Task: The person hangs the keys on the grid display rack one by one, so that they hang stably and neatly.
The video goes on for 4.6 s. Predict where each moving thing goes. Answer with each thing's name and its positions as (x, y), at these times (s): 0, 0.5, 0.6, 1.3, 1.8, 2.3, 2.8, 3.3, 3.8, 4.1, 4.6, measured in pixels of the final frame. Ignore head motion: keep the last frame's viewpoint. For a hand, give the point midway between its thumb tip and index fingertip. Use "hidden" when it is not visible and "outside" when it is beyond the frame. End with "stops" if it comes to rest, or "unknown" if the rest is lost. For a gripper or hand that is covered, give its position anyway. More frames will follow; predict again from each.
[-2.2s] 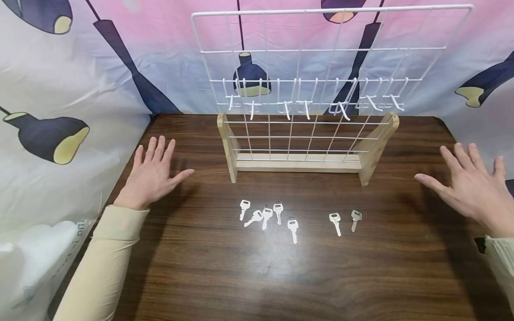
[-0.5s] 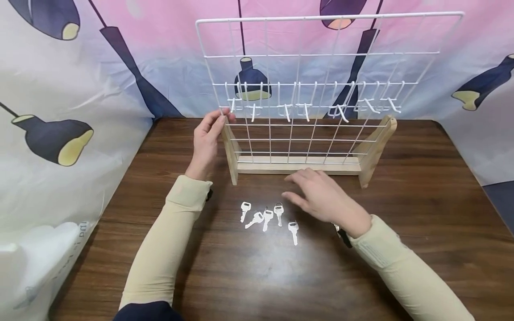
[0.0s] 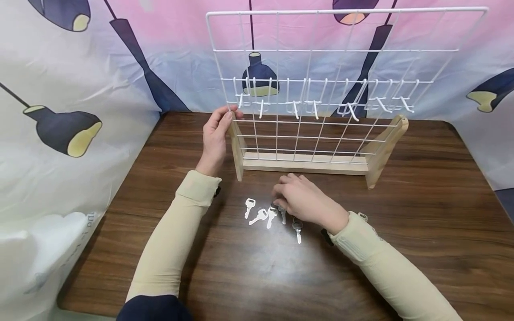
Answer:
silver metal key: (271, 217) (270, 217) (270, 217) (271, 218) (266, 221) (263, 215) (256, 202) (247, 165) (246, 152) (245, 142) (241, 131)
right hand: (268, 202) (266, 206) (265, 207) (267, 210) (264, 213) (257, 211) (250, 200) (242, 164) (240, 147) (239, 139) (237, 129)

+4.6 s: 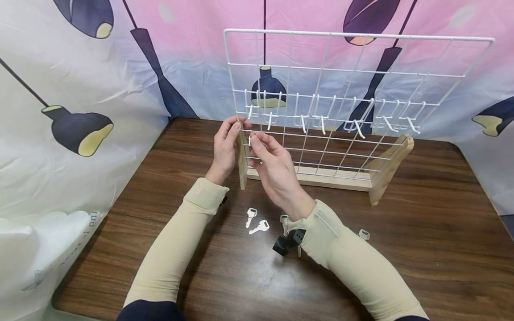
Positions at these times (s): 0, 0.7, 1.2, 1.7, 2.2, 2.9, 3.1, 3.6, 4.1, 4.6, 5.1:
silver metal key: (250, 140) (248, 133) (248, 130) stops
right hand: (246, 138) (246, 130) (246, 126) (247, 124) (251, 132) (244, 187) (243, 199) (242, 214) stops

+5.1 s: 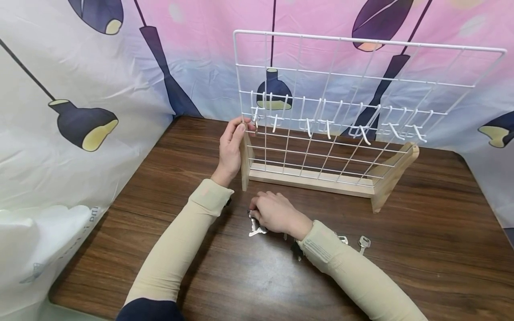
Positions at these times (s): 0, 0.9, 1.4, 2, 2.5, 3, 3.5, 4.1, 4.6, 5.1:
silver metal key: (252, 220) (252, 219) (251, 216) (250, 199) (256, 182) (264, 172) (266, 164) (273, 147) stops
right hand: (245, 215) (250, 215) (248, 211) (247, 196) (253, 177) (259, 167) (262, 158) (269, 143) stops

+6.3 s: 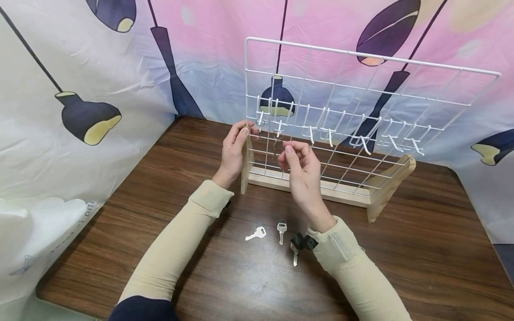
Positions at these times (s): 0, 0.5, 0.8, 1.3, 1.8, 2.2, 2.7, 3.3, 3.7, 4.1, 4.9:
silver metal key: (257, 234) (257, 234) (257, 234) (257, 234) (257, 234) (257, 235) (257, 234) (257, 234) (254, 233) (253, 225) (265, 192)
right hand: (280, 146) (267, 178) (256, 201) (251, 225) (254, 228) (257, 229) (258, 231) (260, 231) (255, 228) (252, 221) (263, 189)

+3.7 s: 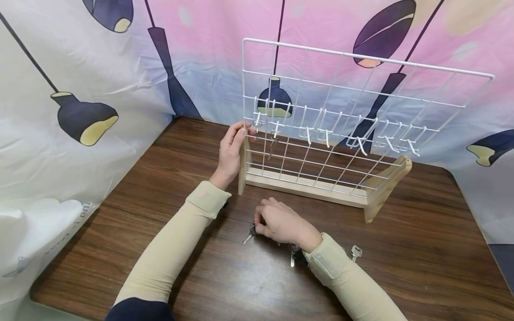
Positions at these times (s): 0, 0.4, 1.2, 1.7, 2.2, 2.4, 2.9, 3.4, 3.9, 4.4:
silver metal key: (251, 234) (250, 225) (262, 193) (274, 182) (293, 166) (301, 163) (305, 161) stops
right hand: (253, 229) (249, 221) (260, 189) (274, 175) (291, 162) (298, 157) (304, 153) stops

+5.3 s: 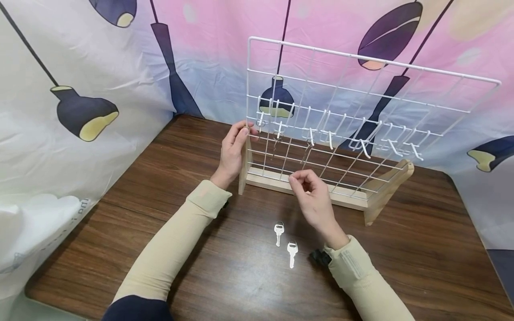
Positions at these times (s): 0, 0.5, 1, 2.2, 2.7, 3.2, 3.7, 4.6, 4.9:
silver metal key: (279, 233) (279, 233) (279, 234) (281, 232) (280, 231) (280, 227) (284, 204) (315, 173) (323, 170)
right hand: (283, 181) (274, 220) (274, 225) (275, 224) (277, 222) (275, 218) (281, 198) (319, 166) (328, 160)

